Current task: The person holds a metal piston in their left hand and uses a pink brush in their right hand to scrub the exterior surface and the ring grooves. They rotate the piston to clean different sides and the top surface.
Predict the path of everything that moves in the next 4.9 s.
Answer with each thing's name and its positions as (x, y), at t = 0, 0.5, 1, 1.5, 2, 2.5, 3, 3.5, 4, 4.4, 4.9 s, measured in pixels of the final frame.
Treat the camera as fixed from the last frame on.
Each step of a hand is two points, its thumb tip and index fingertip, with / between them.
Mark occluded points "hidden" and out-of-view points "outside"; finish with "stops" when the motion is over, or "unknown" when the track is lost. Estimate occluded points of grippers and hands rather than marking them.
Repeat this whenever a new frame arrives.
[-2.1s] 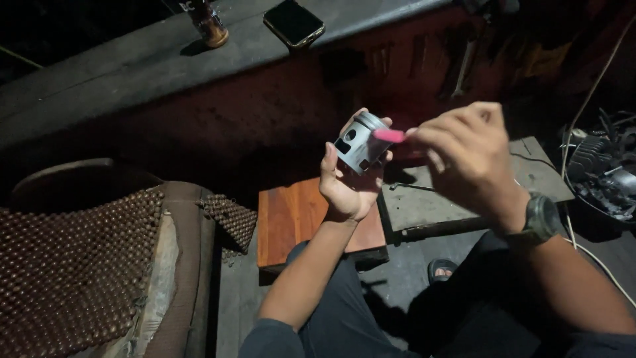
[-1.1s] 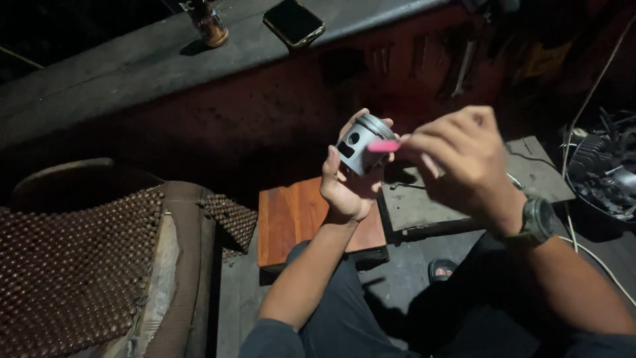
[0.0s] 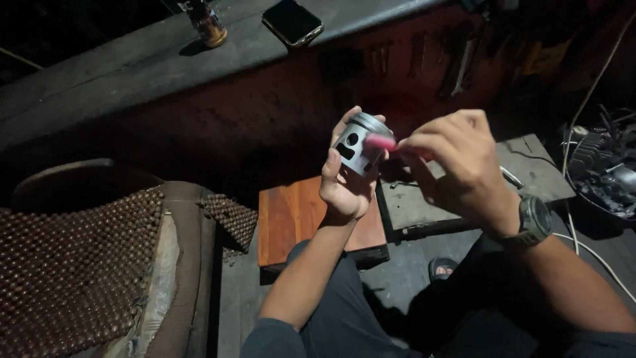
silver metal piston: (363, 142) (359, 141) (357, 142) (357, 143) (357, 137) (357, 133) (353, 138) (344, 142) (345, 138) stops
pink toothbrush: (392, 145) (387, 157) (388, 157) (388, 154) (383, 156) (377, 158) (373, 160) (378, 144) (373, 151) (371, 155) (380, 145)

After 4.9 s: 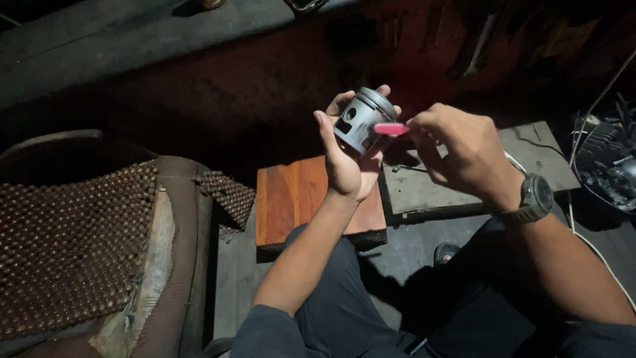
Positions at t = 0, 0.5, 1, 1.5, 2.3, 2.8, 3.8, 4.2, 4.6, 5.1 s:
silver metal piston: (364, 120) (361, 122) (368, 126) (356, 140) (352, 148) (354, 141) (370, 160) (364, 156) (367, 162) (366, 161)
pink toothbrush: (400, 129) (415, 125) (418, 127) (420, 124) (399, 151) (401, 146) (409, 151) (401, 145) (409, 146) (406, 133)
left hand: (315, 113)/(351, 95) (311, 113)/(351, 92) (317, 115)/(362, 96) (303, 125)/(350, 104) (299, 137)/(342, 113) (302, 130)/(348, 110) (338, 144)/(373, 121) (331, 136)/(373, 118) (330, 141)/(375, 121) (327, 138)/(371, 124)
right hand: (420, 134)/(411, 131) (426, 136)/(424, 125) (427, 130)/(423, 121) (431, 129)/(421, 123) (416, 151)/(402, 146) (419, 143)/(402, 143) (392, 185)/(388, 132) (383, 182)/(379, 128) (389, 188)/(381, 136) (382, 183)/(379, 132)

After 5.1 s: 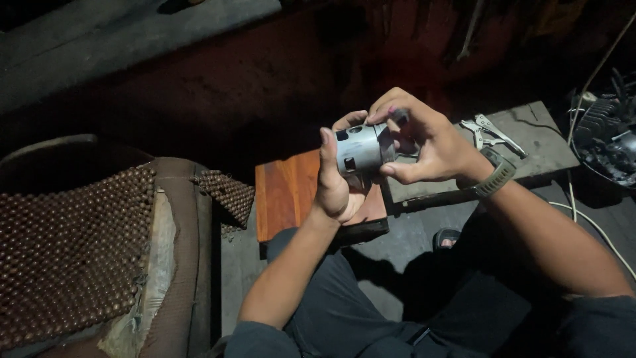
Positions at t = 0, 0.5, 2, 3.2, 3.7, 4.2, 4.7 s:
silver metal piston: (362, 148) (362, 141) (349, 132) (347, 133) (355, 132) (354, 139) (353, 133)
pink toothbrush: (399, 116) (410, 97) (388, 130) (379, 124) (405, 88) (408, 98) (381, 135)
left hand: (321, 126)/(365, 110) (320, 124)/(360, 106) (308, 118)/(351, 107) (314, 118)/(352, 111) (322, 120)/(353, 112) stops
right hand: (379, 169)/(373, 118) (374, 159)/(366, 112) (401, 127)/(379, 93) (396, 121)/(374, 99) (433, 102)/(406, 61) (433, 107)/(408, 72) (391, 128)/(374, 106)

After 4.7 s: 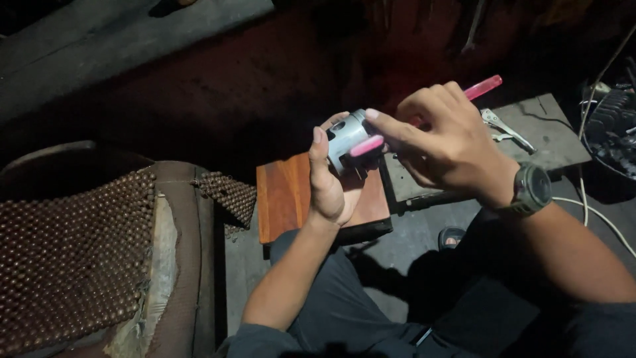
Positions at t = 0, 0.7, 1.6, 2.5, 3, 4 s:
pink toothbrush: (379, 142) (387, 131) (371, 153) (389, 114) stops
left hand: (316, 131)/(349, 118) (285, 136)/(333, 114) (291, 137)/(336, 108) (314, 151)/(329, 108) (318, 172)/(328, 111) (350, 183)/(324, 111)
right hand: (388, 134)/(370, 112) (408, 117)/(381, 103) (387, 148)/(366, 125) (397, 124)/(406, 104) (415, 109)/(419, 101) (408, 111)/(410, 108)

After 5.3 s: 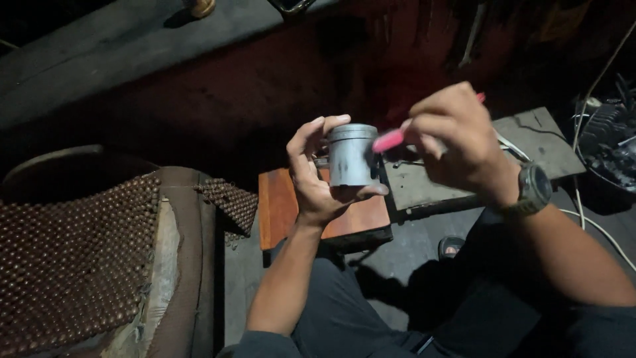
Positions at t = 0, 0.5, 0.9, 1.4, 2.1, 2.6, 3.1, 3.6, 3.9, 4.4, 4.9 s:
silver metal piston: (352, 155) (354, 156) (354, 153) (352, 156) (362, 156) (362, 153) (369, 155) (367, 157) (363, 160) (358, 177) (364, 179)
pink toothbrush: (399, 137) (384, 165) (385, 159) (399, 126) (397, 131) (401, 124) (386, 159) (399, 127) (391, 144) (399, 130) (401, 137)
left hand: (385, 194)/(315, 120) (382, 201)/(318, 125) (376, 199)/(317, 125) (372, 203)/(314, 129) (383, 199)/(328, 113) (385, 193)/(353, 119) (390, 193)/(365, 128) (369, 189)/(355, 123) (376, 202)/(343, 119) (376, 226)/(336, 145) (386, 230)/(347, 148)
right hand: (417, 134)/(407, 131) (402, 155)/(393, 154) (405, 148)/(395, 146) (417, 118)/(411, 120) (411, 122)/(407, 127) (432, 123)/(416, 117) (404, 154)/(399, 148) (430, 135)/(412, 122) (424, 151)/(406, 135) (432, 145)/(411, 123) (412, 147)/(406, 133)

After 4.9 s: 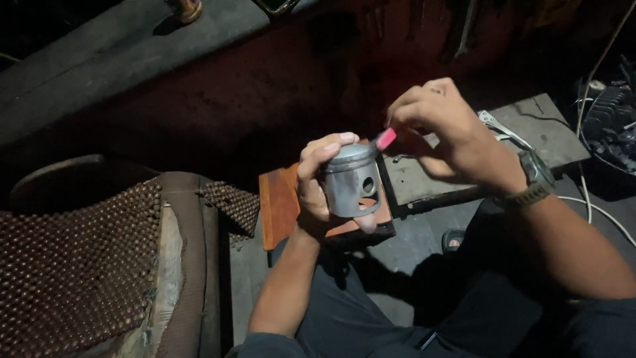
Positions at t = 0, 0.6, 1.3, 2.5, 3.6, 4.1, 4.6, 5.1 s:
silver metal piston: (352, 180) (351, 179) (357, 177) (335, 140) (331, 136) (329, 138) (328, 142) (329, 144)
pink toothbrush: (390, 135) (387, 134) (384, 145) (395, 111) (365, 157) (365, 165) (364, 176) (360, 178)
left hand: (376, 230)/(333, 150) (382, 218)/(334, 150) (389, 210)/(341, 151) (291, 139)/(310, 103) (290, 135)/(339, 115) (290, 137)/(340, 119) (286, 138)/(345, 122) (284, 139)/(347, 127)
right hand: (401, 144)/(394, 131) (420, 144)/(398, 124) (398, 138)/(391, 133) (407, 118)/(401, 106) (380, 144)/(373, 145) (383, 149)/(375, 153) (388, 155)/(370, 157) (388, 154)/(365, 158)

